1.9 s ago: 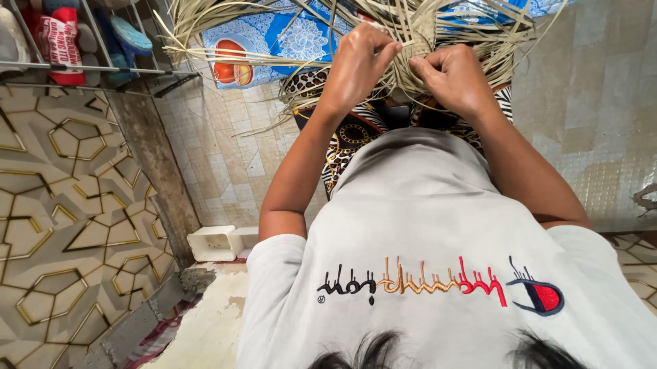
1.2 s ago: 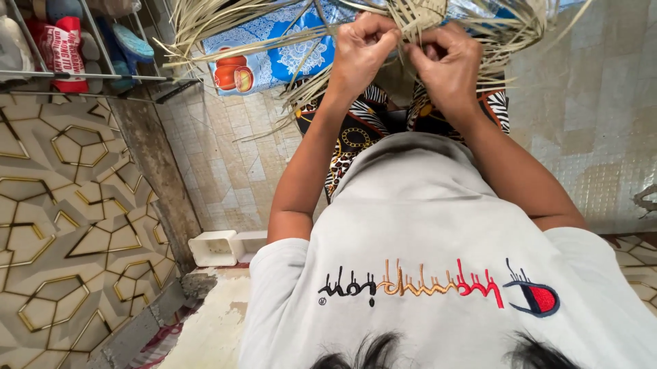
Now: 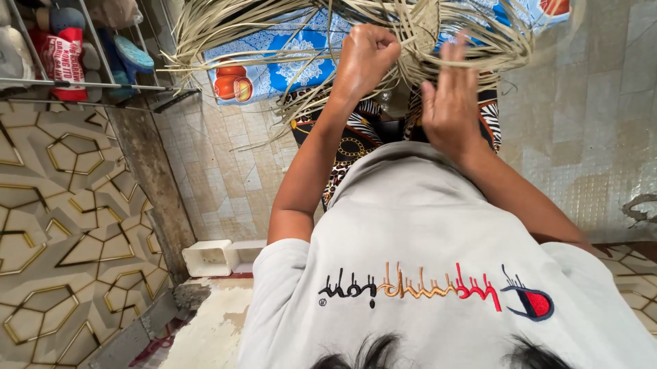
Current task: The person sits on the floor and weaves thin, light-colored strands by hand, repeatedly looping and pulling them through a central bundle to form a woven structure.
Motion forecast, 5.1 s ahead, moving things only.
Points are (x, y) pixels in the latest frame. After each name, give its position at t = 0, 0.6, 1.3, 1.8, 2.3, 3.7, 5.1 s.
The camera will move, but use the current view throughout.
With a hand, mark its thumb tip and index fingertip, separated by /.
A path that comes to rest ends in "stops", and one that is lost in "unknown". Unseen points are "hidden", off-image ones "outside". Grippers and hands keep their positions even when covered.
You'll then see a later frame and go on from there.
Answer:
partly woven straw piece with loose strands: (419, 36) (407, 49) (409, 48) (404, 58) (401, 59) (402, 67) (406, 73)
left hand: (392, 46)/(401, 59) (393, 50)/(395, 63) (397, 53)/(399, 68) (393, 61)/(391, 74) (388, 60)/(391, 70) (394, 62)/(395, 70) (401, 72)/(394, 85)
right hand: (425, 80)/(444, 42) (397, 46)/(396, 39) (401, 73)/(400, 66) (391, 47)/(397, 49) (398, 69)/(395, 70) (389, 56)/(399, 54) (387, 52)/(389, 54)

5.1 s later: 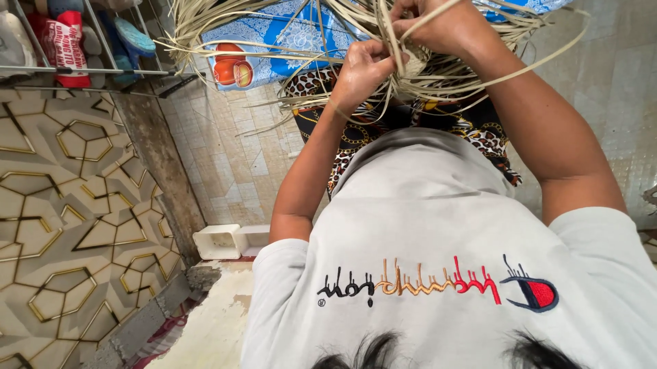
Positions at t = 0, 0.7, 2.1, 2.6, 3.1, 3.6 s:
partly woven straw piece with loose strands: (413, 55) (414, 56) (411, 53) (410, 45) (408, 38) (420, 46)
left hand: (407, 55)/(400, 69) (407, 64)/(407, 68) (408, 47)/(399, 67) (398, 40)/(377, 64) (398, 35)/(382, 59) (409, 26)/(391, 49)
right hand: (392, 33)/(394, 36) (409, 19)/(408, 21) (397, 24)/(398, 26) (405, 94)/(402, 82) (443, 160)/(445, 145) (336, 157)/(325, 119)

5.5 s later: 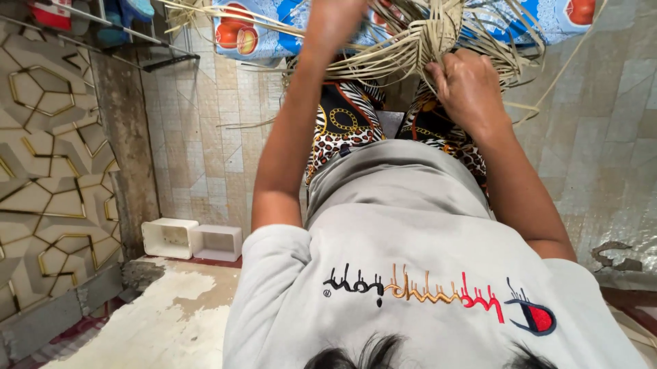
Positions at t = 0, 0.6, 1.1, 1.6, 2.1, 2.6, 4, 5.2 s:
left hand: outside (430, 27)/(418, 23) (437, 26)/(430, 11) (432, 24)/(423, 18) (434, 29)/(430, 32) (438, 32)/(435, 30) (443, 37)/(433, 37) (405, 27)/(402, 42)
right hand: (429, 65)/(447, 77) (434, 53)/(439, 48) (432, 17)/(429, 15) (432, 19)/(442, 32) unknown

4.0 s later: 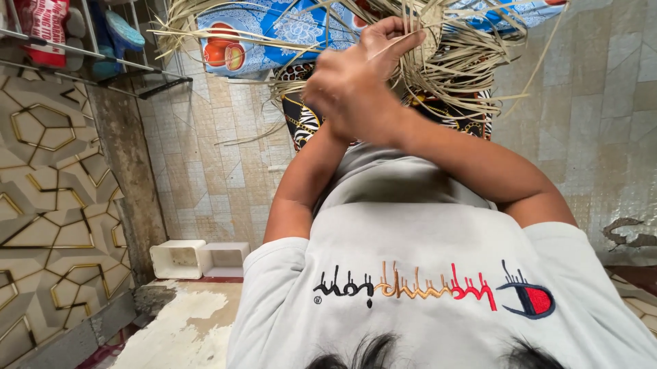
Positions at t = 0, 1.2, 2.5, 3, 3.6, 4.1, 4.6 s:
partly woven straw piece with loose strands: (425, 39) (415, 41) (412, 33) (413, 33) (410, 42) stops
left hand: (426, 35)/(417, 36) (388, 30)/(387, 44) (394, 19)/(391, 33) (395, 26)/(386, 39) (392, 28)/(392, 41) (386, 36)/(384, 49) (399, 35)/(397, 46)
right hand: (309, 94)/(310, 99) (413, 52)/(420, 66) outside (445, 20)/outside (398, 24)/(402, 19) (402, 40)/(399, 42) (403, 30)/(400, 35)

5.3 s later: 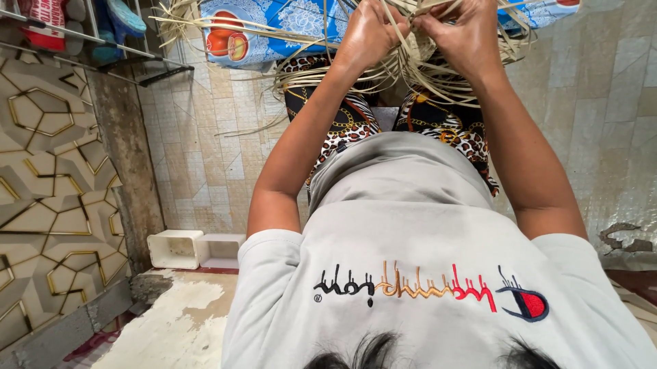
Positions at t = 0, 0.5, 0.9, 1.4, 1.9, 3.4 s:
left hand: (409, 23)/(408, 31) (409, 29)/(402, 41) (409, 29)/(397, 45) (400, 39)/(395, 50) (409, 45)/(392, 53) (408, 33)/(399, 44)
right hand: (415, 17)/(419, 20) (413, 38)/(414, 43) (422, 28)/(414, 25) (418, 5)/(427, 14) (405, 24)/(410, 22) (409, 48)/(409, 48)

